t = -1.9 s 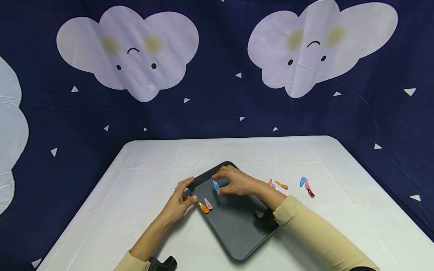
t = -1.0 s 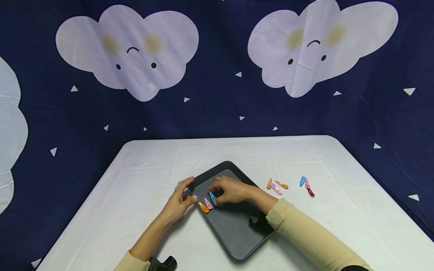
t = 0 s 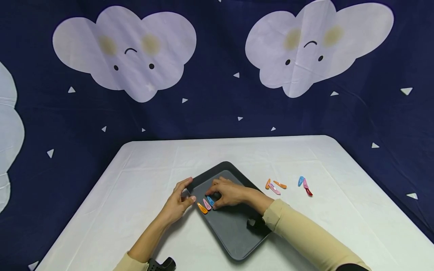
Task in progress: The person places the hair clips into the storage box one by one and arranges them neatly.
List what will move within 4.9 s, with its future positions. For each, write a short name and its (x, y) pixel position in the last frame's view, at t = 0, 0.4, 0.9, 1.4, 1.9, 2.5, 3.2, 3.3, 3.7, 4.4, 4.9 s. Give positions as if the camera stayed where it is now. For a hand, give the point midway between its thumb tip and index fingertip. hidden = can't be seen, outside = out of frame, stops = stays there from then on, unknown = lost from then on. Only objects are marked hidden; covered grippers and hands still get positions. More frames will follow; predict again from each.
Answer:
right hand: (209, 203) (209, 203) (209, 202) (211, 193) (222, 178) (240, 169) (259, 169) (261, 170) (266, 176) (269, 180) (269, 183)

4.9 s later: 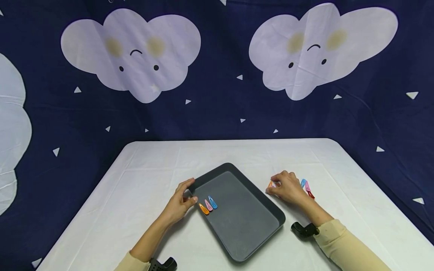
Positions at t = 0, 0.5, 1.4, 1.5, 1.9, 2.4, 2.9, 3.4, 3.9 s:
orange hair clip: (270, 185) (270, 185) (267, 178) (266, 175) (260, 172) (250, 171) (241, 171) (231, 174) (223, 182)
right hand: (271, 185) (271, 186) (268, 177) (267, 175) (260, 171) (250, 171) (240, 171) (231, 174) (222, 183)

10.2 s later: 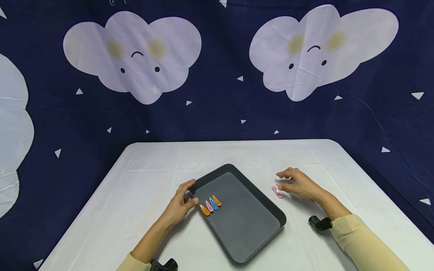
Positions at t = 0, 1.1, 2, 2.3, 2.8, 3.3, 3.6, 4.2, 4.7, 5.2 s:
orange hair clip: (279, 186) (284, 188) (281, 186) (280, 186) (280, 186) (280, 186) (280, 183) (271, 173) (257, 170) (243, 171)
right hand: (278, 181) (289, 186) (282, 186) (281, 187) (281, 186) (280, 186) (280, 182) (270, 173) (257, 171) (243, 172)

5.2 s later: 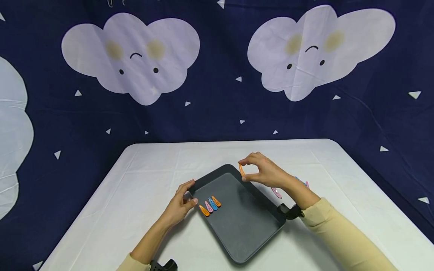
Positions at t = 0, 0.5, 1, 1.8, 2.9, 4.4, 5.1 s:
orange hair clip: (241, 171) (231, 176) (225, 182) (221, 192) (220, 199) stops
right hand: (242, 172) (231, 177) (225, 183) (219, 193) (219, 200) (219, 199) (230, 180)

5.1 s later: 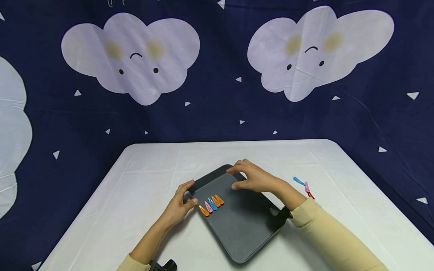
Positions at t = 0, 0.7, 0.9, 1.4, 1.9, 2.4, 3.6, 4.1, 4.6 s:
right hand: (230, 180) (252, 177) (258, 178) (270, 183) (275, 189) (279, 190) (276, 192) stops

